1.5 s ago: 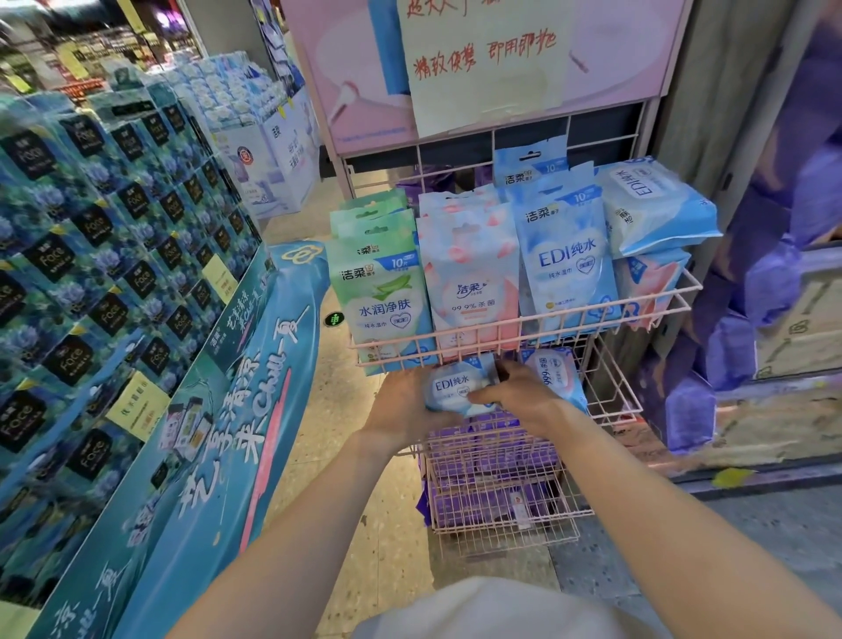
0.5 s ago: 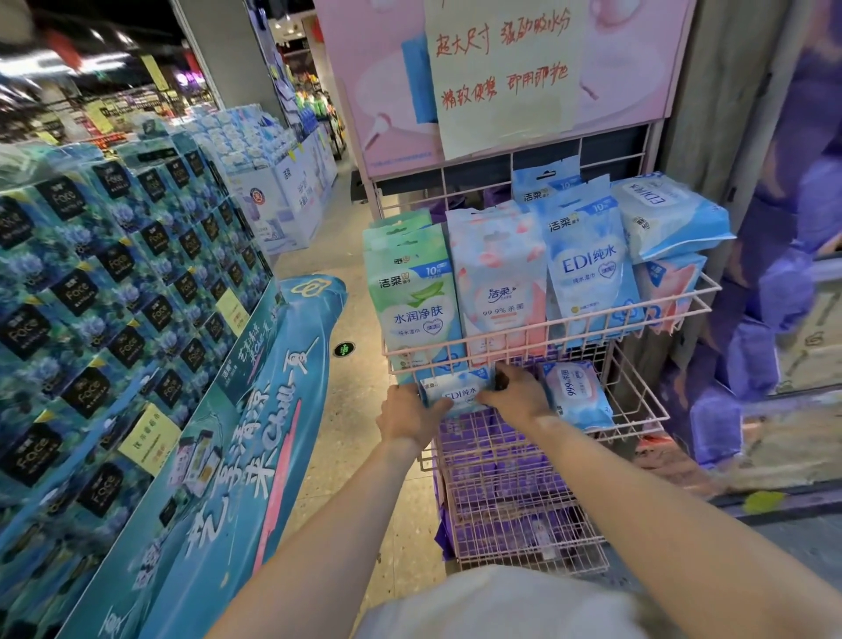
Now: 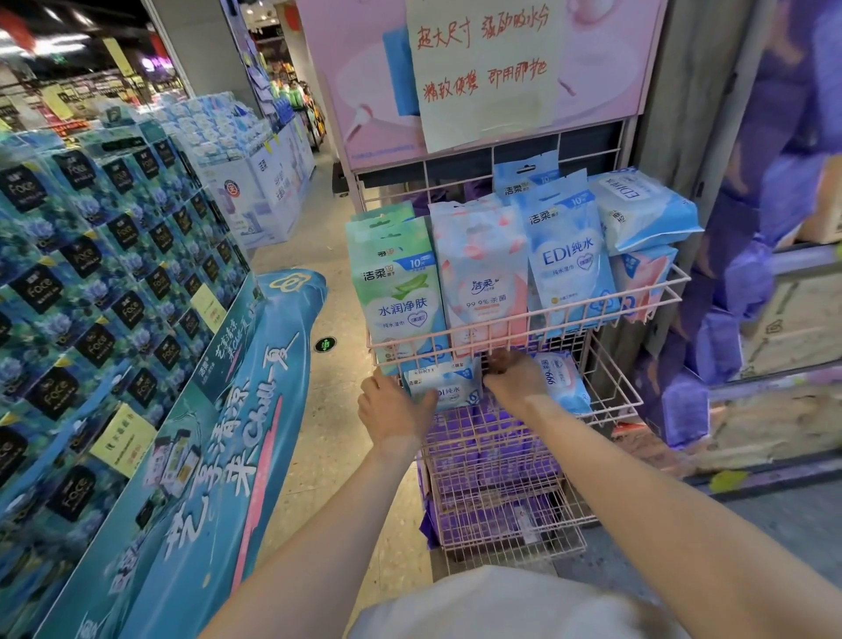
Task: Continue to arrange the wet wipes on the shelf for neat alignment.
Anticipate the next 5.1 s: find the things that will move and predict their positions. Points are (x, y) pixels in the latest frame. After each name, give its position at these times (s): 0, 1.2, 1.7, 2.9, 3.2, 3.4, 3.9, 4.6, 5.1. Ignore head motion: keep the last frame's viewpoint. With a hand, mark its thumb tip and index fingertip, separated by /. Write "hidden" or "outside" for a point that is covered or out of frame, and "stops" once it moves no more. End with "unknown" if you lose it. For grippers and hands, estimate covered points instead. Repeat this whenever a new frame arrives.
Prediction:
flat blue-pink 99.9% wipes pack: (562, 381) (547, 374) (559, 357) (568, 353) stops
flat blue EDI wipes pack: (639, 207) (639, 207) (639, 207) (639, 207) (634, 200) (630, 205) (740, 264) (571, 407) (452, 398)
left hand: (437, 390)/(393, 383) (532, 384)/(521, 403) (549, 365)/(524, 358) (616, 364)/(609, 357) (635, 345)/(637, 332) (648, 339)/(652, 329) (739, 302)/(701, 287) (548, 408)/(530, 407) (437, 395)/(432, 415)
right hand: (487, 372)/(489, 370) (564, 370)/(563, 364) (580, 370)/(588, 346) (710, 210)/(725, 199) (625, 212)/(628, 228) (650, 165)/(626, 222) (754, 281)/(709, 282) (605, 409)/(596, 401) (479, 390)/(478, 399)

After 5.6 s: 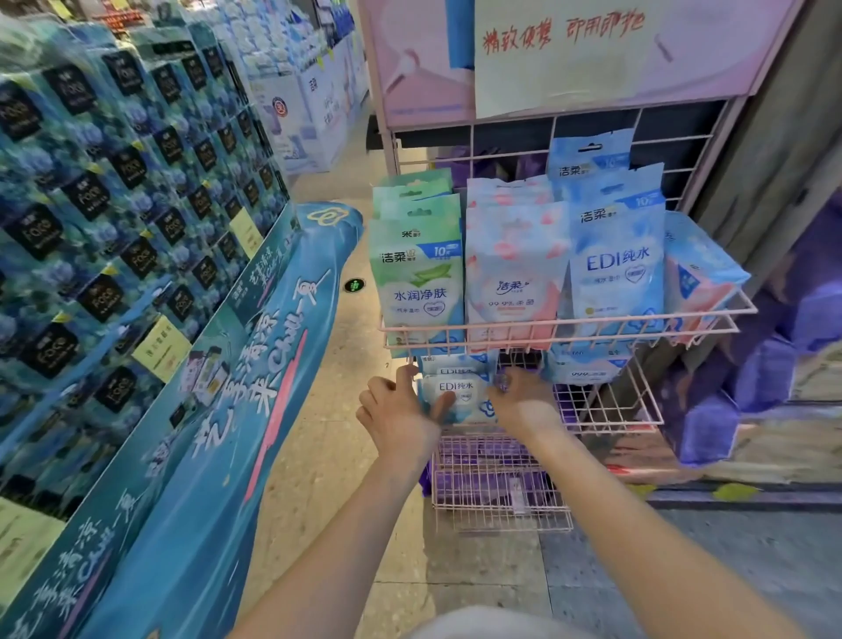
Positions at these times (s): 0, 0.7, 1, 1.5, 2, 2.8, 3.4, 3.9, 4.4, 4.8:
flat blue-pink 99.9% wipes pack: (700, 275) (690, 260) (775, 218) (796, 374) (616, 396) (632, 388) stops
bunch of blue EDI wipes pouches: (613, 256) (613, 256) (613, 256) (613, 256) (613, 256) (613, 256) (602, 247) (601, 250) (607, 247) (654, 220)
left hand: (452, 388)/(416, 378) (656, 383)/(642, 385) (698, 343)/(681, 343) (789, 370)/(737, 348) (603, 387)/(579, 395) (639, 364)/(631, 362) (610, 278)/(549, 257) (608, 280)/(560, 259) (612, 288)/(577, 260) (637, 258)/(609, 208)
right hand: (489, 383)/(496, 391) (682, 277)/(723, 266) (813, 226)/(803, 224) outside/(793, 360) (642, 392)/(634, 387) (761, 328)/(774, 316) (586, 267)/(565, 253) (582, 267)/(582, 235) (606, 291)/(582, 234) (624, 267)/(614, 210)

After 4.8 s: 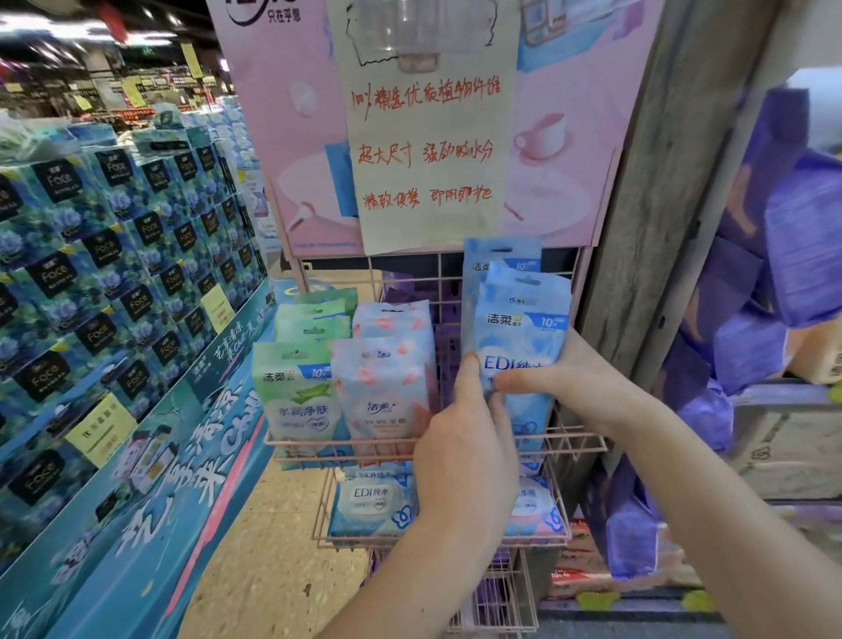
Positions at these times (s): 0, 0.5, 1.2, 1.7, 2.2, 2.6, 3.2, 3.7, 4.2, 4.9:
bunch of blue EDI wipes pouches: (514, 349) (546, 352) (542, 365) (544, 360) (547, 359) stops
bunch of pink wipes pouches: (384, 385) (384, 385) (384, 385) (384, 385) (384, 385) (384, 385) (384, 385) (387, 367) (392, 368) (395, 363)
left hand: (496, 385)/(474, 338) (556, 404)/(516, 303) (556, 413)/(512, 334) (561, 415)/(526, 330) (589, 406)/(538, 324) (576, 409)/(528, 327) (567, 398)/(515, 318) (402, 413)/(385, 394) (356, 404)/(356, 360) (358, 408)/(337, 390)
right hand: (495, 389)/(489, 335) (542, 402)/(524, 333) (566, 399)/(559, 317) (561, 386)/(563, 316) (557, 385)/(558, 326) (558, 389)/(555, 343) (589, 375)/(618, 305) (423, 411)/(437, 337) (375, 407)/(403, 357) (354, 426)/(401, 337)

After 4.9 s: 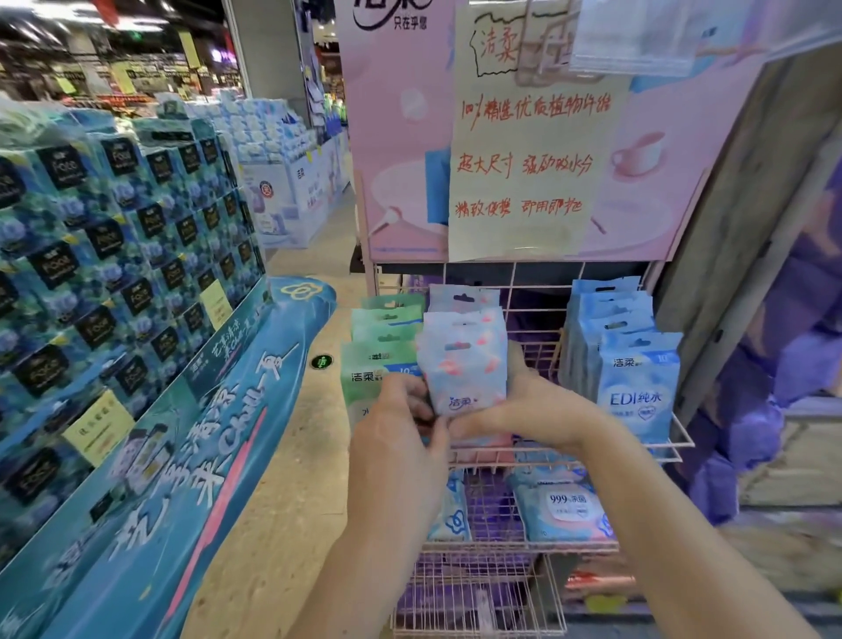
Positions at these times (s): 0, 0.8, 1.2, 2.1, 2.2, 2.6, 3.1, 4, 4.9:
bunch of pink wipes pouches: (464, 369) (521, 356) (519, 366) (515, 362) (519, 359) (510, 359) (512, 359) (516, 355) (521, 371)
bunch of green wipes pouches: (380, 356) (380, 356) (380, 356) (380, 356) (380, 356) (380, 356) (380, 356) (380, 356) (394, 379)
left hand: (447, 415)/(433, 397) (522, 426)/(454, 323) (535, 443)/(488, 336) (546, 420)/(502, 342) (546, 416)/(502, 336) (542, 404)/(478, 347) (550, 399)/(489, 339) (552, 407)/(471, 325) (395, 400)/(375, 347)
right hand: (446, 432)/(474, 344) (504, 423)/(526, 331) (522, 429)/(500, 353) (531, 391)/(507, 339) (531, 390)/(510, 335) (528, 395)/(506, 345) (520, 383)/(511, 340) (529, 381)/(541, 322) (384, 403)/(407, 352)

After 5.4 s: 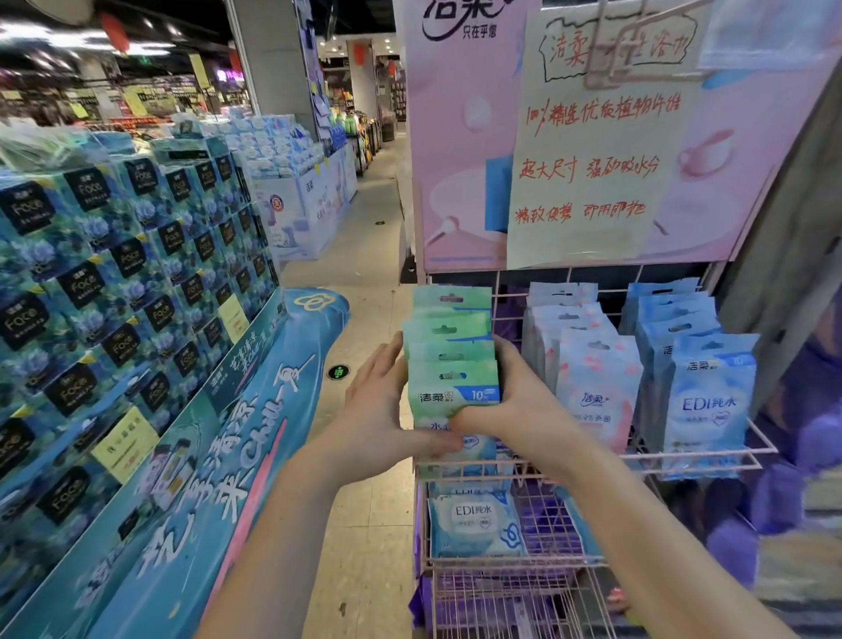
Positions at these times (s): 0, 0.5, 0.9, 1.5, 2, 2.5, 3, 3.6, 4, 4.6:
flat blue-pink 99.9% wipes pack: (607, 486) (607, 486) (607, 486) (607, 486) (607, 486) (607, 486) (607, 486) (614, 485) (615, 477) (633, 481)
flat blue-pink 99.9% wipes pack: (580, 527) (580, 527) (580, 527) (580, 527) (580, 527) (580, 527) (580, 527) (636, 531) (642, 528) (662, 526)
left hand: (466, 437)/(443, 342) (474, 443)/(458, 356) (481, 414)/(459, 352) (432, 519)/(437, 516) (458, 492)/(461, 482) (439, 500)/(432, 472) (443, 512)/(420, 477) (590, 510)/(575, 477) (599, 504)/(579, 475) (611, 513)/(578, 502)
right hand: (457, 427)/(465, 346) (465, 424)/(468, 348) (466, 411)/(462, 351) (521, 532)/(504, 525) (510, 504)/(510, 474) (506, 523)/(491, 472) (507, 517)/(494, 470) (666, 517)/(646, 481) (659, 521)/(650, 486) (668, 534)/(646, 484)

